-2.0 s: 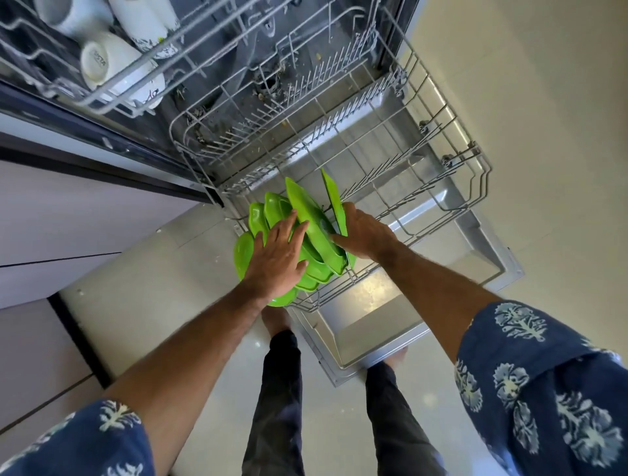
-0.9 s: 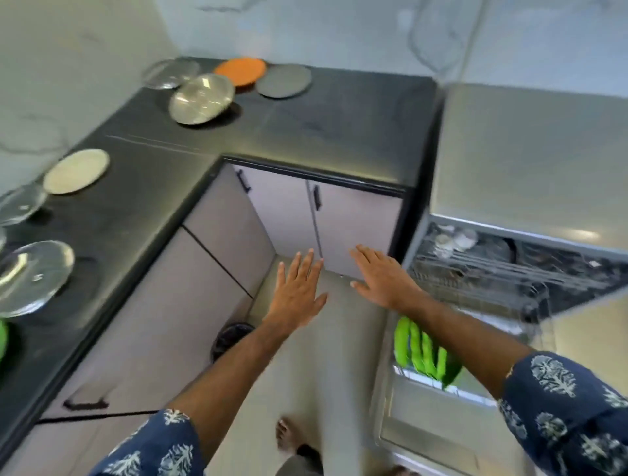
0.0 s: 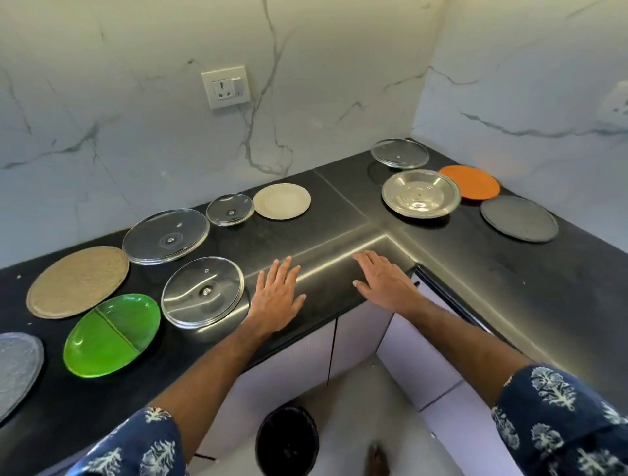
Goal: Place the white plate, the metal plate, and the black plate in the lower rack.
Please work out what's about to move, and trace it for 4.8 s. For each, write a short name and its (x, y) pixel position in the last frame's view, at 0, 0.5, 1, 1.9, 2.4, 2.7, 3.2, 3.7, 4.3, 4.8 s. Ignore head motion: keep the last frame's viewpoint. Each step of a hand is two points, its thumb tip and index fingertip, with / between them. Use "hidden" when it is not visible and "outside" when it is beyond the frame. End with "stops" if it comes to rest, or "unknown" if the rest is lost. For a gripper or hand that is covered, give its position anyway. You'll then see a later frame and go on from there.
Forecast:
white round plate: (282, 201) (282, 201) (282, 201) (383, 235) outside outside outside outside outside outside
left hand: (303, 295)/(296, 267) (305, 259)/(291, 243) (303, 260)/(289, 244) (322, 256)/(315, 253) (517, 407)/(528, 404) outside outside outside outside outside
right hand: (355, 281)/(355, 255) (338, 228)/(334, 214) (300, 204)/(308, 209) (407, 257)/(401, 240) outside outside outside outside outside outside

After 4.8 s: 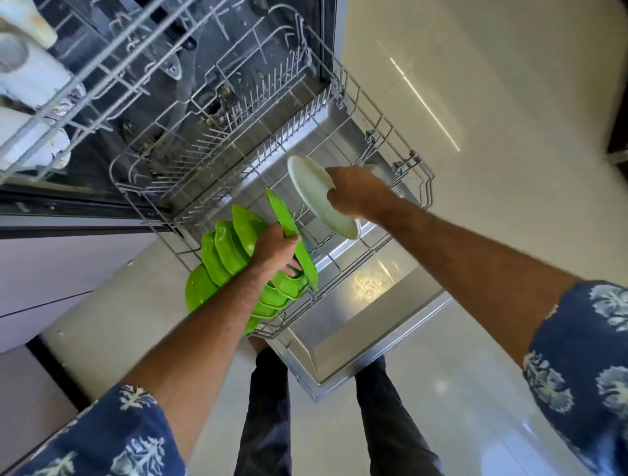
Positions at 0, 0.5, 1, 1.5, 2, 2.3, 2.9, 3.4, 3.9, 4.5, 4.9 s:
green plastic plate: (292, 236) (278, 240) (277, 235) (294, 238) stops
white round plate: (320, 196) (320, 192) (325, 214) (311, 215) (307, 207) (305, 199) (330, 195) (334, 201) (301, 218) (323, 225) (323, 225)
left hand: (298, 237)/(290, 240) (268, 237)/(261, 226) (265, 232)/(260, 226) (294, 236)/(283, 230) (290, 230)/(271, 230) (290, 225)/(270, 222) (282, 225)/(267, 222) (280, 230)/(265, 220) (279, 229)/(264, 218) (277, 243)/(259, 226) (194, 445)/(156, 376)
right hand: (336, 192)/(326, 177) (331, 185)/(327, 174) (333, 209)/(330, 197) (317, 222)/(320, 211) (320, 231)/(318, 218) (327, 224)/(321, 208) (344, 203)/(336, 181) (356, 217)/(351, 189) (319, 238)/(311, 220) (335, 246)/(345, 201) (260, 429)/(235, 328)

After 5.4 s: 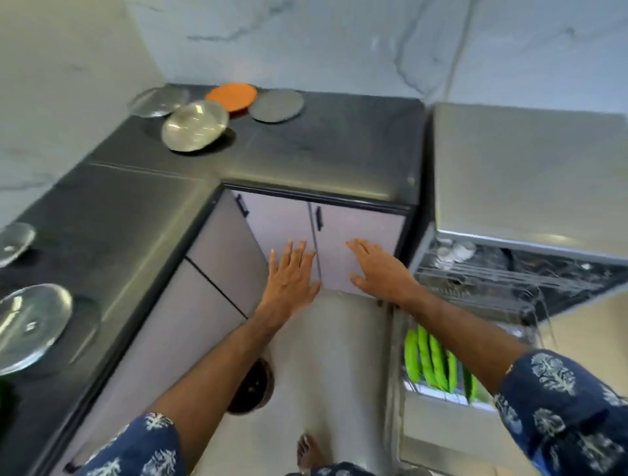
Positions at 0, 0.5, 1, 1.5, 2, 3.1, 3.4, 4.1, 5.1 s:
shiny metal plate: (195, 126) (195, 126) (195, 126) (192, 124) (199, 118) (479, 302) (529, 356) (553, 374) (515, 357)
left hand: (316, 280)/(310, 250) (181, 218)/(167, 198) (193, 171)/(180, 161) (191, 173)/(181, 165) (191, 176)/(182, 168) (429, 258)/(439, 257) (472, 312)/(478, 313) (501, 359)/(513, 354) (481, 359)/(496, 354)
right hand: (349, 275)/(350, 240) (223, 193)/(214, 167) (222, 135)/(222, 124) (210, 122)/(221, 129) (224, 123)/(228, 121) (520, 345)/(523, 323) (563, 382)/(559, 373) (564, 388)/(565, 378) (523, 374)/(523, 367)

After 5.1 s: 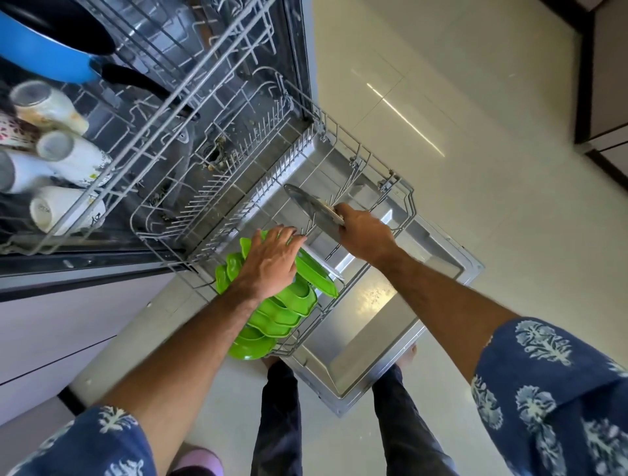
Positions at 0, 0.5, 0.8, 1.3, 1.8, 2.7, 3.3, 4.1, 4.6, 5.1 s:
shiny metal plate: (320, 213) (319, 208) (302, 224) stops
left hand: (294, 259)/(303, 231) (292, 261)/(301, 233) (293, 260)/(302, 231) (288, 261)/(295, 227) (267, 273)/(266, 232) unknown
right hand: (343, 225)/(337, 213) (354, 221)/(341, 196) (326, 237)/(319, 220) (330, 263)/(333, 238) (323, 248)/(328, 191) unknown

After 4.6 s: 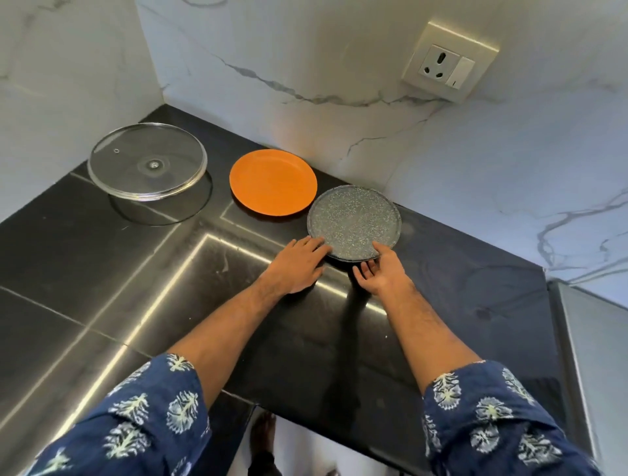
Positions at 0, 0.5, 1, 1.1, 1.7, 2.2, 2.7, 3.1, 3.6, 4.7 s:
dark gray speckled plate: (354, 223) (411, 273) outside outside outside outside outside outside outside outside
left hand: (323, 267)/(330, 245) (359, 236)/(346, 220) outside outside outside outside outside outside outside outside
right hand: (369, 241)/(364, 249) (433, 301)/(433, 291) outside outside outside outside outside outside outside outside

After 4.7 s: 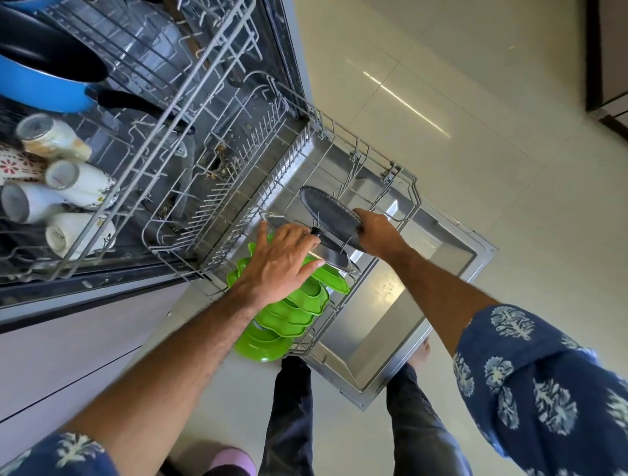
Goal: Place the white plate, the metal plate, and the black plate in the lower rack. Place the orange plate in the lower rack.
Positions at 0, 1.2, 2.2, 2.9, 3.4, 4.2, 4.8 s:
dark gray speckled plate: (333, 217) outside hidden hidden hidden hidden hidden
left hand: (321, 260)/(313, 238) outside unknown
right hand: (364, 231)/(354, 221) outside unknown

